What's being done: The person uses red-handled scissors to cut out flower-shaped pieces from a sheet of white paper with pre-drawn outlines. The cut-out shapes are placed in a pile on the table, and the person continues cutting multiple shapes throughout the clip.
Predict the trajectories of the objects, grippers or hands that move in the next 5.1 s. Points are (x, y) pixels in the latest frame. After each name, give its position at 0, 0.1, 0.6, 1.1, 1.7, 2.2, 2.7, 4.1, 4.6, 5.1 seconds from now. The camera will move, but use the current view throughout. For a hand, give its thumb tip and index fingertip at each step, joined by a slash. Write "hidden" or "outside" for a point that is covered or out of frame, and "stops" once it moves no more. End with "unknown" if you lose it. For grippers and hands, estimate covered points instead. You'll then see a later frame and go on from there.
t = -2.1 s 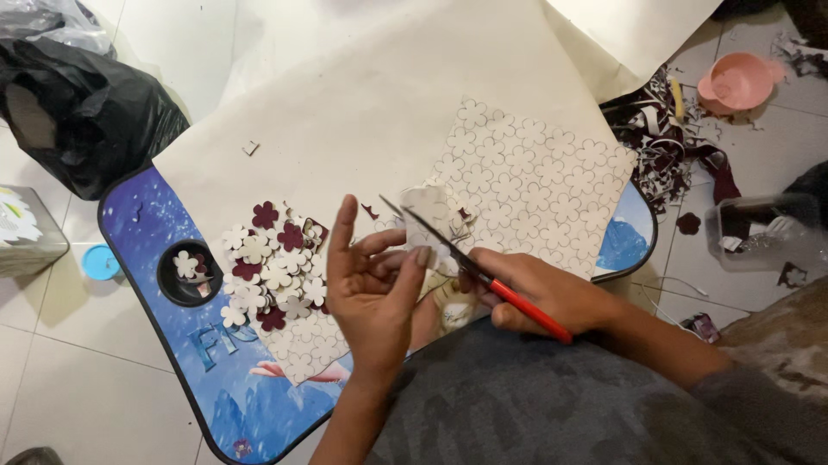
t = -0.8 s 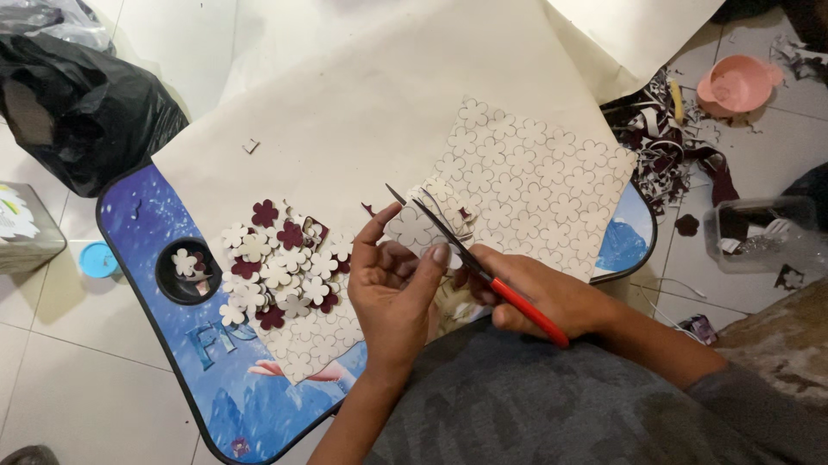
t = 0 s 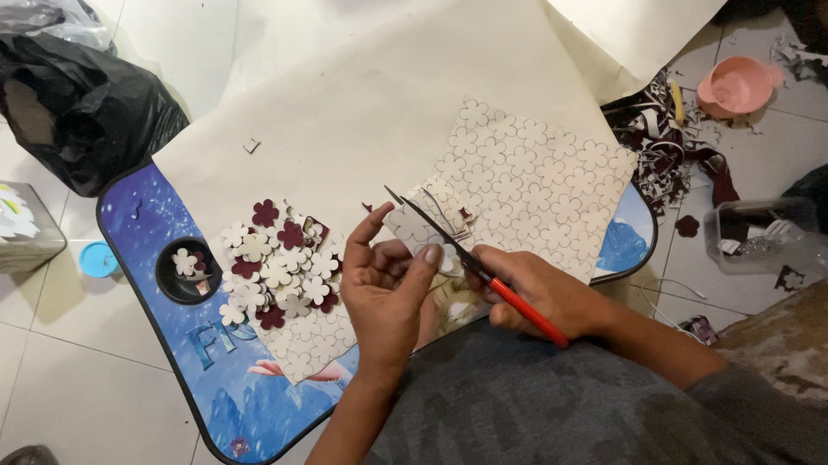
white paper flower cutout: (422, 234) (421, 232) (418, 235) (428, 245) (422, 241) (420, 243) (414, 247) (437, 238) (438, 246) (427, 246)
left hand: (430, 253)/(390, 208) (425, 252)/(384, 208) (403, 245)/(359, 207) (434, 258)/(393, 209) (421, 259)/(371, 209) (404, 256)/(350, 208) (396, 250)/(339, 206) (437, 247)/(421, 230) (437, 257)/(417, 232) (420, 256)/(397, 229)
right hand: (498, 316)/(478, 291) (500, 317)/(481, 294) (498, 321)/(489, 302) (504, 316)/(465, 281) (508, 322)/(493, 304) (506, 327)/(485, 301) (504, 331)/(495, 307) (496, 310)/(459, 279) (501, 311)/(459, 280) (504, 311)/(482, 295)

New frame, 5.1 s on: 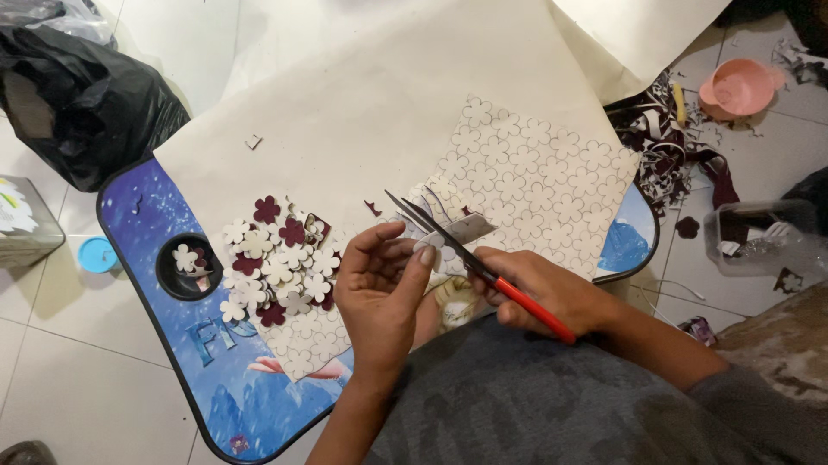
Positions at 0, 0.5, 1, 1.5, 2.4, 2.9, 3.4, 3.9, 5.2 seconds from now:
white paper flower cutout: (431, 245) (413, 246) (425, 244) (417, 244) (408, 251) (418, 252) (433, 243) (431, 237) (430, 251)
left hand: (424, 255)/(401, 228) (405, 251)/(374, 219) (434, 256)/(405, 217) (422, 257)/(390, 218) (400, 251)/(366, 216) (420, 262)/(382, 220) (445, 258)/(420, 227) (436, 252)/(413, 224) (423, 259)/(393, 225)
right hand: (509, 311)/(485, 296) (503, 318)/(488, 304) (500, 312)/(466, 280) (501, 316)/(489, 297) (501, 328)/(500, 308) (495, 321)/(465, 290) (493, 314)/(455, 293) (488, 311)/(458, 291) (499, 317)/(482, 296)

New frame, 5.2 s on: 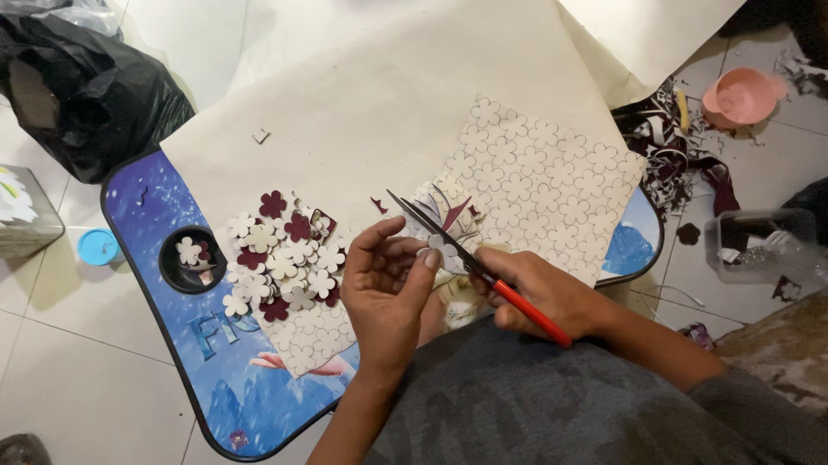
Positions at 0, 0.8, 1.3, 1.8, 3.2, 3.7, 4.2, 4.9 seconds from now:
red-handled scissors: (483, 271) (483, 278) (505, 237) (551, 197) (484, 279) stops
white paper flower cutout: (439, 249) (423, 255) (437, 258) (434, 265) (399, 262) (407, 266) (405, 268) (411, 260)
left hand: (431, 257)/(402, 222) (411, 257)/(379, 213) (433, 266)/(362, 204) (440, 268)/(382, 207) (408, 268)/(348, 214) (419, 272)/(364, 214) (417, 271)/(365, 213) (406, 261)/(396, 233)
right hand: (508, 316)/(488, 296) (501, 322)/(480, 297) (490, 294)/(475, 258) (481, 261)/(496, 242) (493, 324)/(468, 295) (490, 335)/(480, 301) (497, 336)/(496, 308) (491, 325)/(476, 296)

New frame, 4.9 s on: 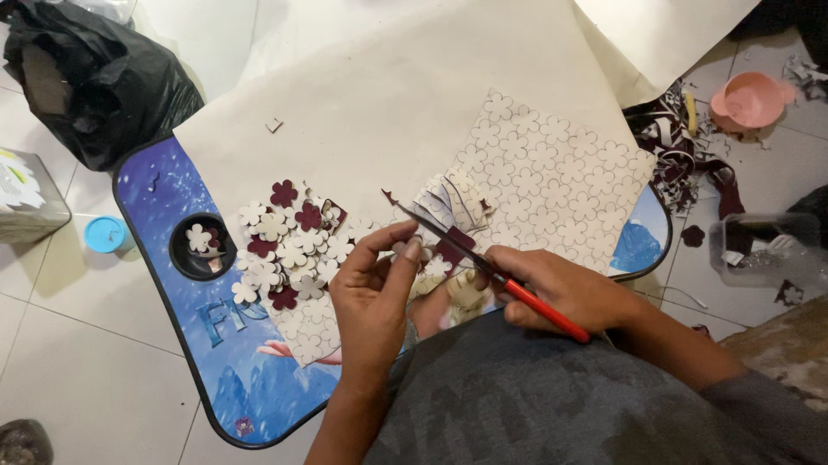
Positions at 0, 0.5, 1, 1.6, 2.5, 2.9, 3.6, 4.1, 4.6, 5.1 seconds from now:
red-handled scissors: (494, 273) (491, 272) (489, 270) (489, 271) (492, 275) (498, 281) (481, 252) (456, 267) stops
white paper flower cutout: (422, 248) (427, 253) (432, 252) (430, 251) (424, 263) (424, 273) (379, 234) (386, 241) (393, 245) (394, 242)
left hand: (417, 249)/(407, 221) (436, 256)/(391, 203) (439, 255)/(401, 208) (439, 255)/(398, 206) (428, 265)/(364, 191) (428, 275)/(365, 196) (364, 237)/(341, 197) (379, 246)/(349, 207) (387, 251)/(352, 212) (387, 249)/(352, 210)
right hand: (501, 312)/(484, 286) (498, 317)/(477, 280) (502, 314)/(472, 278) (502, 312)/(492, 288) (509, 323)/(502, 293) (514, 329)/(516, 298) (483, 288)/(479, 278) (458, 312)/(453, 281) (454, 315)/(468, 285) (456, 306)/(471, 285)

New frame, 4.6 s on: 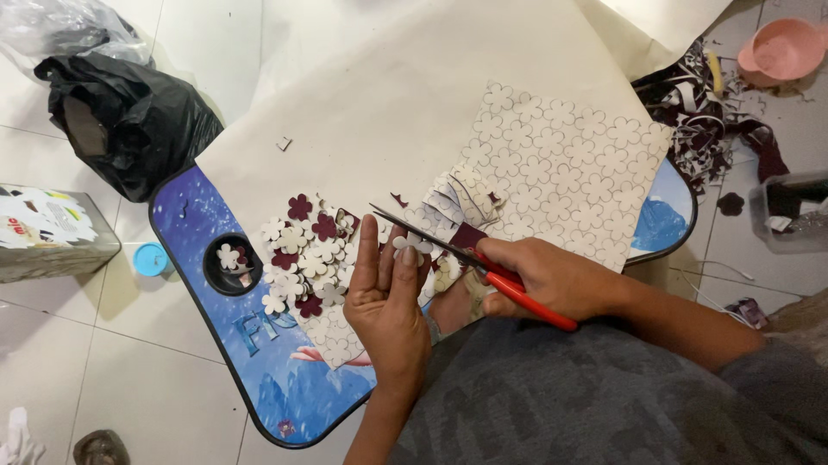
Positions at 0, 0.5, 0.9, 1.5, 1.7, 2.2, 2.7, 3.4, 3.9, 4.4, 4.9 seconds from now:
red-handled scissors: (476, 264) (477, 262) (478, 259) (514, 229) (523, 222) (529, 212) (521, 221) (497, 258) (491, 243) (494, 250) (496, 254)
maroon-backed paper piece with flower outline: (466, 239) (466, 239) (466, 239) (466, 239) (466, 239) (473, 243) (478, 246) (366, 224) (419, 227) (430, 231) (429, 229)
left hand: (407, 253)/(369, 217) (407, 251)/(369, 215) (405, 251)/(368, 216) (348, 256)/(277, 236) (413, 243)/(377, 210) (481, 203)/(452, 167) (485, 252)/(473, 233) (360, 228)/(347, 207) (424, 236)/(399, 212) (436, 240)/(416, 216) (435, 240)/(416, 217)
right hand: (480, 313)/(493, 281) (481, 304)/(495, 281) (481, 303)/(496, 283) (513, 268)/(526, 261) (521, 264)/(538, 251) (525, 252)/(540, 232) (523, 269)/(529, 234) (504, 306)/(497, 264) (491, 283)/(484, 258) (499, 298)/(485, 262) (497, 291)/(495, 269)

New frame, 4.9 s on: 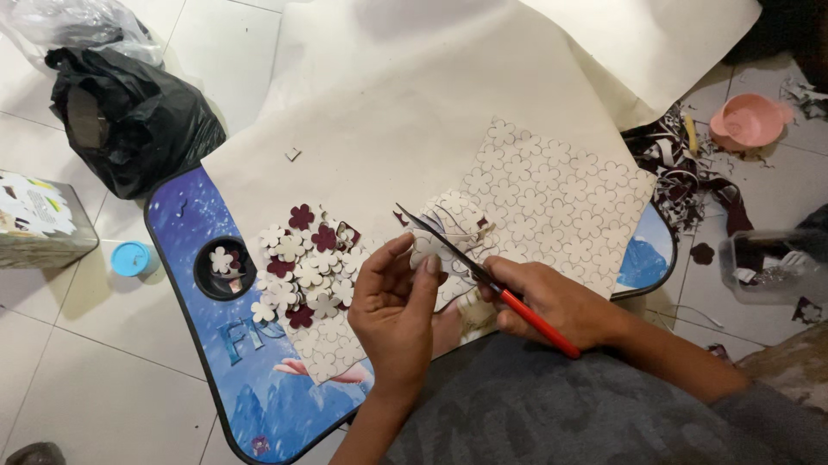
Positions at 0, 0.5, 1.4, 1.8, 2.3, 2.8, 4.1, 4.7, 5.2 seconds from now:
maroon-backed paper piece with flower outline: (431, 251) (420, 253) (443, 260) (456, 257) (460, 254) (458, 258) (436, 267) (427, 257) (430, 257)
left hand: (430, 264)/(412, 239) (421, 265)/(406, 239) (443, 270)/(421, 242) (462, 269)/(448, 249) (463, 267)/(458, 267) (456, 263)/(445, 247) (432, 267)/(412, 245) (415, 256)/(411, 240) (429, 268)/(397, 220)
right hand: (490, 322)/(488, 299) (500, 328)/(502, 308) (505, 322)/(472, 293) (510, 315)/(473, 297) (503, 311)/(463, 291) (508, 318)/(481, 298) (517, 322)/(503, 312) (500, 316)/(504, 307) (505, 322)/(489, 294)

